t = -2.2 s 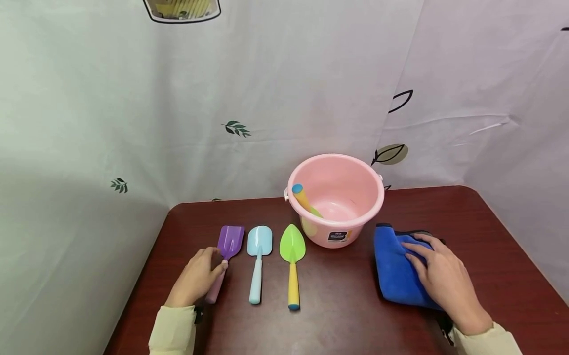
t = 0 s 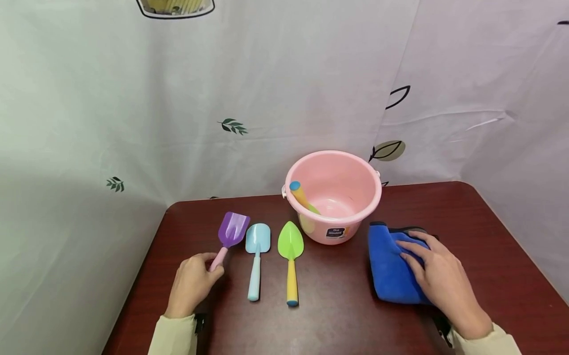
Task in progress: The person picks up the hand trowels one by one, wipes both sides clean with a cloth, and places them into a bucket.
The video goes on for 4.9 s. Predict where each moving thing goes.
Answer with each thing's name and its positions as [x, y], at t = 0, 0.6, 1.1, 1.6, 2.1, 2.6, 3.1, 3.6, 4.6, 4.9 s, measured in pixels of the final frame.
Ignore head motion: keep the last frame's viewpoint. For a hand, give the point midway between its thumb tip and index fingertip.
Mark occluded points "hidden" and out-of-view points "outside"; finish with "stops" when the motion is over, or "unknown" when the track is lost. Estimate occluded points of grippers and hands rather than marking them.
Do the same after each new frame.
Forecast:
purple trowel with pink handle: [225, 248] [251, 255] [280, 267] [300, 274] [297, 285] [295, 288] [299, 288] [304, 287] [310, 279] [306, 276]
blue cloth: [400, 266] [386, 275] [370, 281] [349, 280] [336, 288] [333, 286] [337, 288] [341, 288] [368, 277] [374, 274]
left hand: [211, 264] [232, 274] [256, 287] [281, 293] [291, 295] [294, 296] [297, 296] [297, 296] [286, 293] [283, 287]
right hand: [399, 254] [383, 261] [365, 266] [345, 266] [331, 278] [326, 282] [330, 281] [335, 280] [367, 264] [373, 261]

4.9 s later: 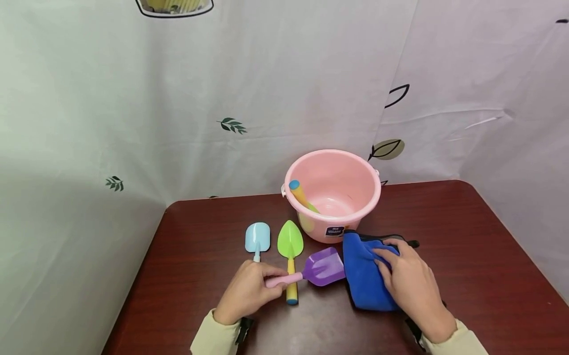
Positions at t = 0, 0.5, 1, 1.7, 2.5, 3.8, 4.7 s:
purple trowel with pink handle: [306, 275] [308, 275] [301, 280] [295, 282] [302, 284] [307, 279] [299, 271]
blue cloth: [373, 272] [355, 276] [337, 281] [331, 284] [338, 287] [360, 281] [372, 270]
left hand: [282, 286] [287, 286] [292, 287] [295, 287] [295, 289] [284, 289] [270, 286]
right hand: [372, 259] [354, 262] [333, 268] [324, 274] [331, 275] [353, 266] [372, 255]

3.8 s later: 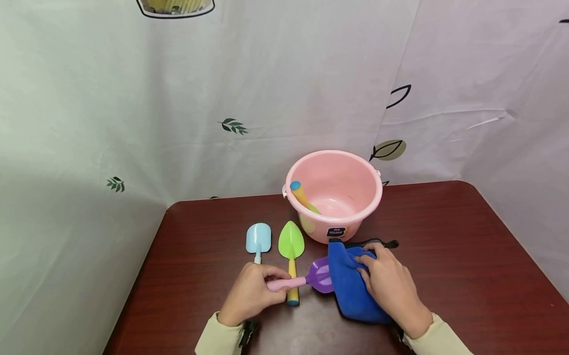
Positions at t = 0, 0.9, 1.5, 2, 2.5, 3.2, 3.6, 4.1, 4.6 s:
purple trowel with pink handle: [309, 280] [300, 272] [304, 274] [309, 273] [302, 274] [295, 278] [301, 276] [309, 273] [307, 272]
blue cloth: [361, 282] [373, 271] [370, 272] [359, 274] [341, 279] [336, 287] [344, 288] [356, 286] [368, 286]
left hand: [285, 291] [271, 287] [277, 286] [286, 284] [287, 281] [293, 282] [290, 282] [284, 280] [280, 280]
right hand: [354, 267] [374, 256] [370, 257] [357, 260] [336, 265] [327, 271] [334, 268] [346, 263] [357, 261]

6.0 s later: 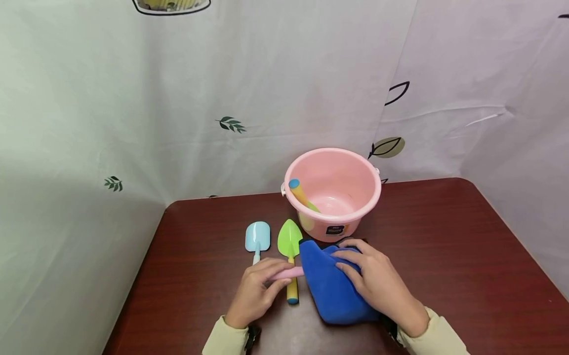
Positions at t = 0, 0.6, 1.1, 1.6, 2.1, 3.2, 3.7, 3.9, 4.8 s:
purple trowel with pink handle: [296, 271] [297, 273] [303, 273] [307, 270] [304, 269] [282, 246] [283, 212] [296, 202] [321, 204]
blue cloth: [338, 283] [339, 284] [345, 283] [353, 282] [363, 281] [386, 274] [392, 272] stops
left hand: [289, 277] [290, 279] [290, 280] [285, 279] [277, 278] [249, 257] [253, 225] [265, 213] [308, 204]
right hand: [333, 263] [330, 267] [336, 264] [343, 261] [352, 259] [380, 251] [389, 250] unknown

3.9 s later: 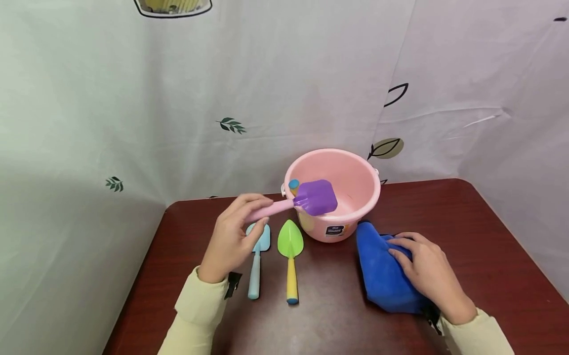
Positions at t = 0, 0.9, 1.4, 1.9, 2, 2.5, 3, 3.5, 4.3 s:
purple trowel with pink handle: [296, 202] [320, 204] [321, 208] [321, 208] [321, 208] [320, 209] [335, 208] stops
green trowel with yellow handle: [296, 192] [296, 192] [313, 192] [315, 193] stops
left hand: [265, 213] [308, 204] [313, 207] [312, 208] [312, 208] [316, 209] [288, 218] [255, 242] [251, 271]

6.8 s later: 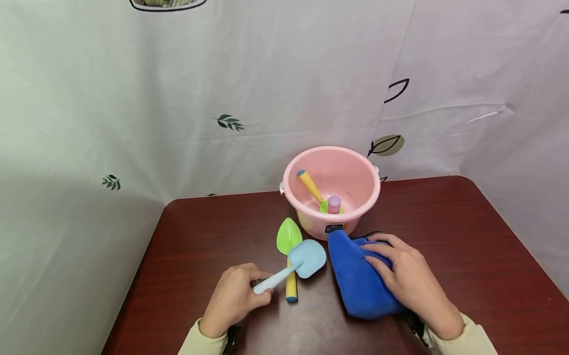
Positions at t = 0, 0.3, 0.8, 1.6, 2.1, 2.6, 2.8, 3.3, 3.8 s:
light blue trowel: [292, 269] [300, 276] [295, 278] [293, 276] [300, 275] [305, 275] [304, 275] [297, 267] [297, 267]
blue cloth: [364, 277] [349, 277] [335, 281] [331, 283] [338, 284] [347, 282] [355, 280] [374, 271] [368, 273]
left hand: [267, 290] [275, 293] [288, 284] [290, 279] [289, 279] [284, 279] [280, 278] [269, 272] [270, 271]
right hand: [362, 256] [348, 257] [330, 263] [326, 271] [332, 270] [344, 267] [351, 264] [374, 254] [367, 255]

